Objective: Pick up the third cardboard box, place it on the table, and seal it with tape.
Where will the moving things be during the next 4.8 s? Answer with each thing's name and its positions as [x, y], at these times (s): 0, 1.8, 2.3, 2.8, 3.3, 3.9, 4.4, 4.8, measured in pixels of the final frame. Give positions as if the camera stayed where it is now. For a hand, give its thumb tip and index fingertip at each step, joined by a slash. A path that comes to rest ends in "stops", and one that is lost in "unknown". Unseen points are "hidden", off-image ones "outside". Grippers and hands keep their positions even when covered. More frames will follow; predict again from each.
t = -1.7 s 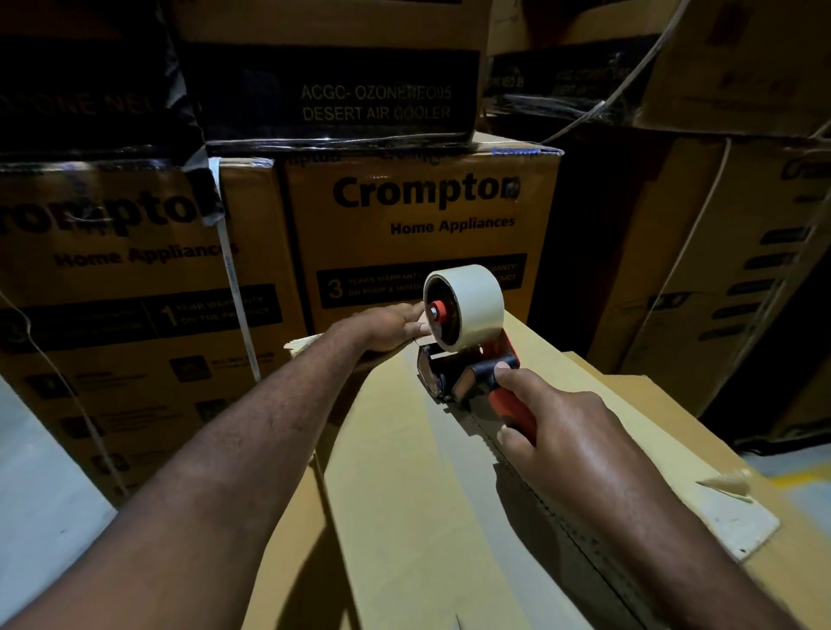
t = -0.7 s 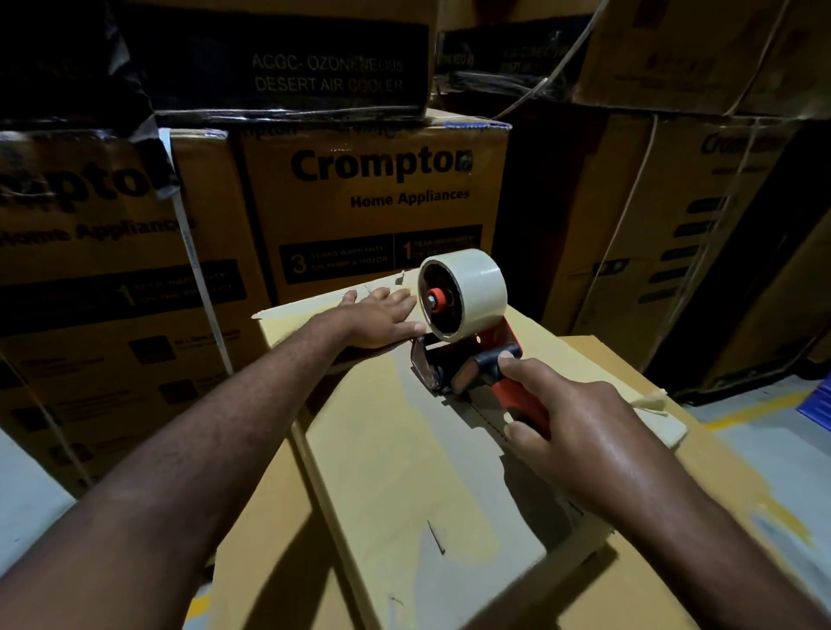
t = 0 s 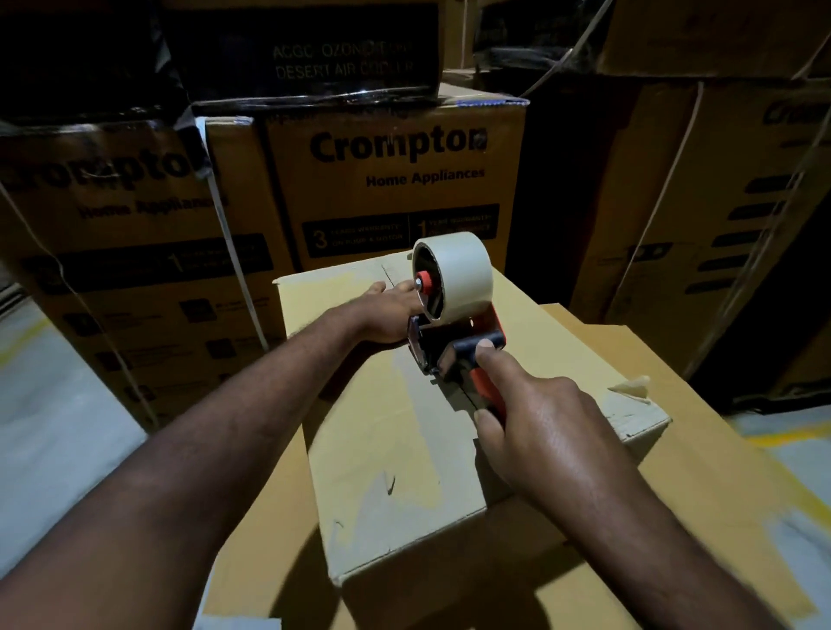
red and black tape dispenser with tape roll: [457, 322] [525, 426] [547, 425] [579, 475] [649, 554] [613, 569] [595, 561] [542, 553]
left hand: [427, 322]/[440, 308] [468, 387]/[514, 372] [465, 488]/[465, 376] [486, 523]/[461, 388] [476, 513]/[526, 474] [469, 509]/[553, 495] [542, 549]/[572, 525] [512, 558]/[483, 474]
right hand: [476, 398]/[478, 333] [532, 601]/[533, 463] [568, 547]/[603, 433] [595, 595]/[639, 481] outside/[741, 582] outside outside outside

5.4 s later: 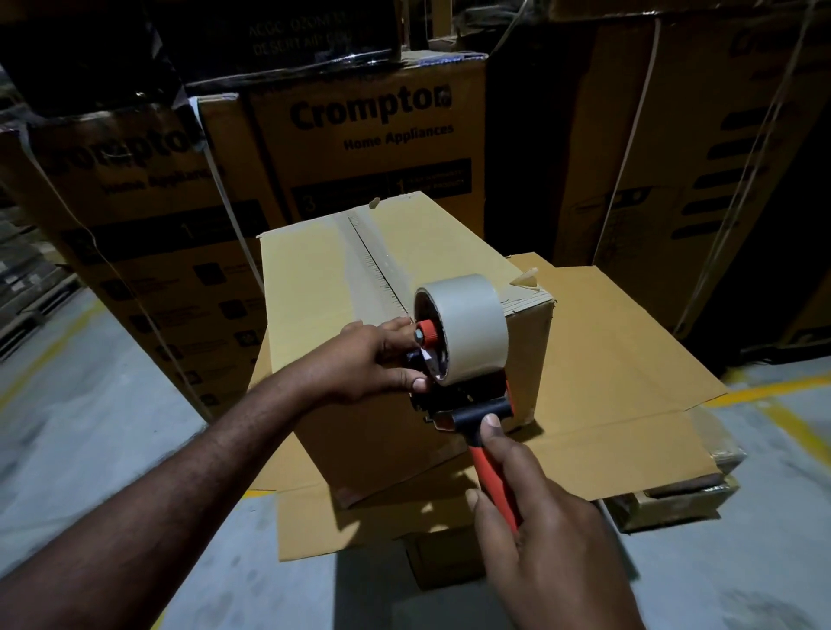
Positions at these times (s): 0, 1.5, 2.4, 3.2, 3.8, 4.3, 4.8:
red and black tape dispenser with tape roll: [465, 377] [401, 182] [345, 210] [260, 215] [255, 221] [232, 258] hidden
left hand: [435, 383]/[449, 359] [417, 371]/[413, 352] [240, 225]/[322, 271] [212, 254]/[235, 271] [218, 275]/[236, 284] [209, 312]/[217, 316] unknown
right hand: [456, 484]/[497, 403] [438, 271]/[433, 187] [401, 288]/[388, 225] [338, 287]/[315, 219] [316, 296]/[303, 227] [305, 318]/[268, 260] unknown

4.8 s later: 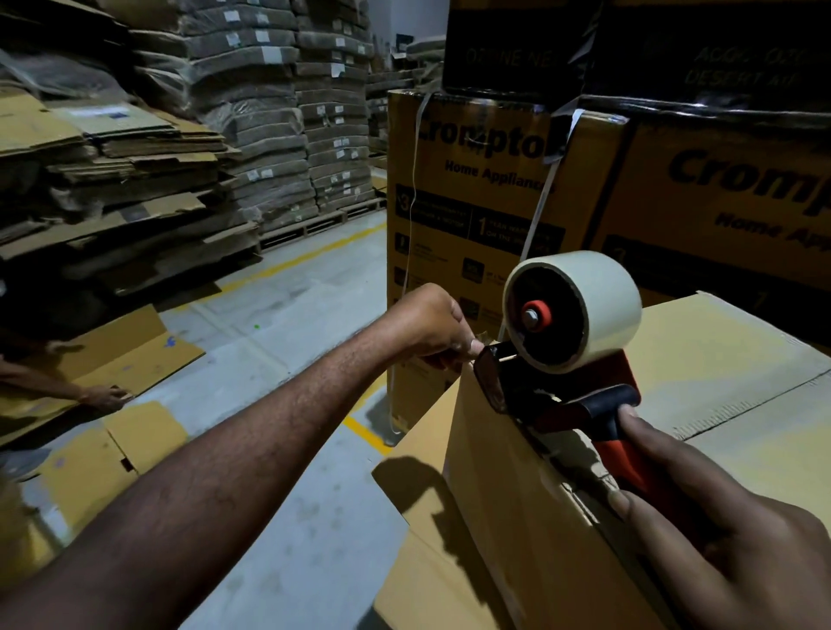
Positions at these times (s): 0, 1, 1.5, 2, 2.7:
red and black tape dispenser with tape roll: hidden hidden hidden [573, 399] [684, 517]
plain yellowish cardboard box: [636, 468] [636, 468] [636, 468] [636, 468] [657, 477]

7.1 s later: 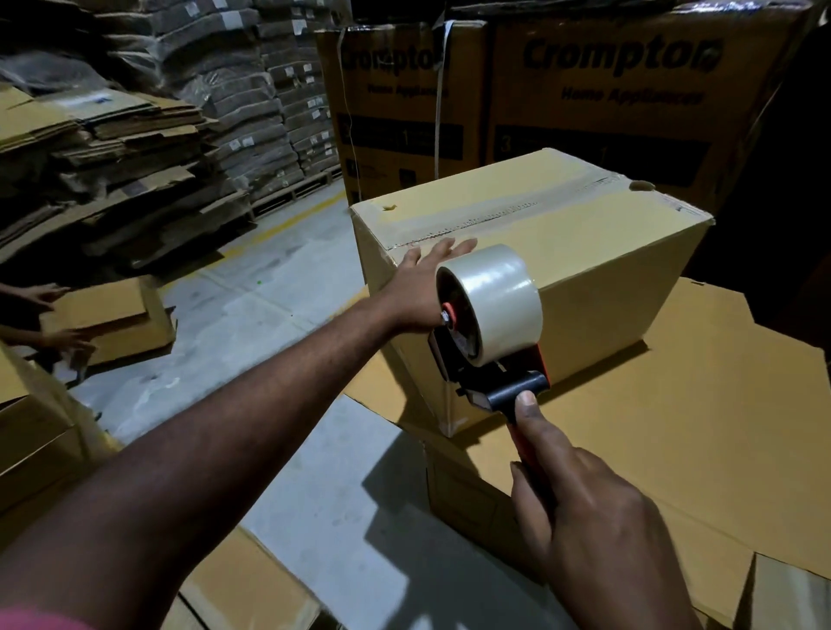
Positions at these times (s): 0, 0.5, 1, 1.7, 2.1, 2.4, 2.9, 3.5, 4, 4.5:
red and black tape dispenser with tape roll: [493, 353] [487, 357] [481, 360] [485, 376] [533, 374] [565, 351] [636, 246] [452, 158] [427, 181] [424, 180]

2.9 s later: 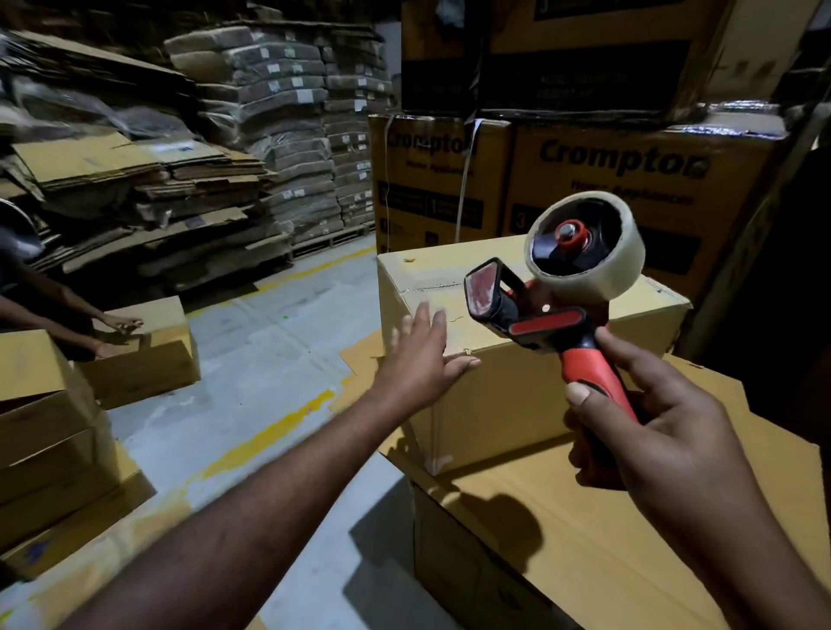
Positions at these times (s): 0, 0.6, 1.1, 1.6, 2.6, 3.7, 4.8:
red and black tape dispenser with tape roll: [566, 312] [452, 231] [434, 246] [432, 245] [436, 245] [532, 225] [657, 239]
plain yellowish cardboard box: [526, 344] [526, 344] [526, 344] [526, 344] [526, 344] [518, 333] [506, 321]
left hand: [477, 354]/[442, 303] [422, 360]/[420, 339] [431, 307]/[409, 294] [401, 288]/[405, 297] [374, 258]/[379, 255] [406, 261]/[398, 258] [579, 350]/[589, 305]
right hand: [572, 395]/[598, 318] [454, 283]/[470, 243] [442, 283]/[453, 253] [441, 281]/[448, 250] [443, 279]/[451, 251] [523, 262]/[545, 235] [635, 287]/[673, 254]

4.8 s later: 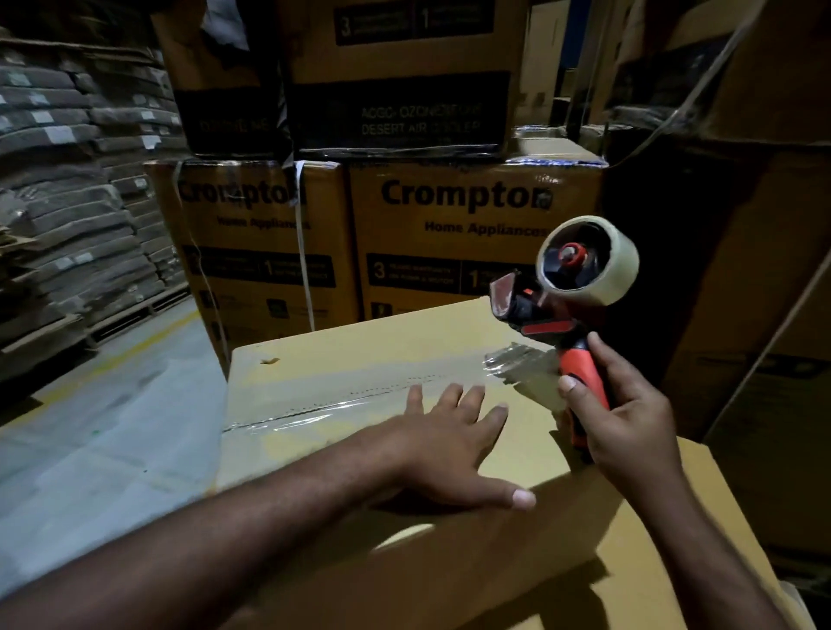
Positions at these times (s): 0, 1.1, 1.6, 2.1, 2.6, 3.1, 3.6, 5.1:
red and black tape dispenser with tape roll: [569, 314] [648, 335] [671, 308] [666, 300] [669, 304] [583, 310] [579, 295] [579, 303]
plain yellowish cardboard box: [409, 455] [426, 413] stops
left hand: [524, 491]/[505, 400] [561, 356]/[562, 357] [570, 293]/[589, 322] [575, 303]/[577, 329] [546, 321]/[555, 328] [521, 312]/[530, 315] [520, 291]/[521, 289] [521, 304]/[514, 318]
right hand: [563, 382]/[591, 330] [635, 422]/[661, 359] [656, 419]/[692, 337] [669, 418]/[701, 336] [670, 423]/[706, 337] [596, 386]/[620, 316] [583, 365]/[607, 305] [590, 350]/[602, 307]

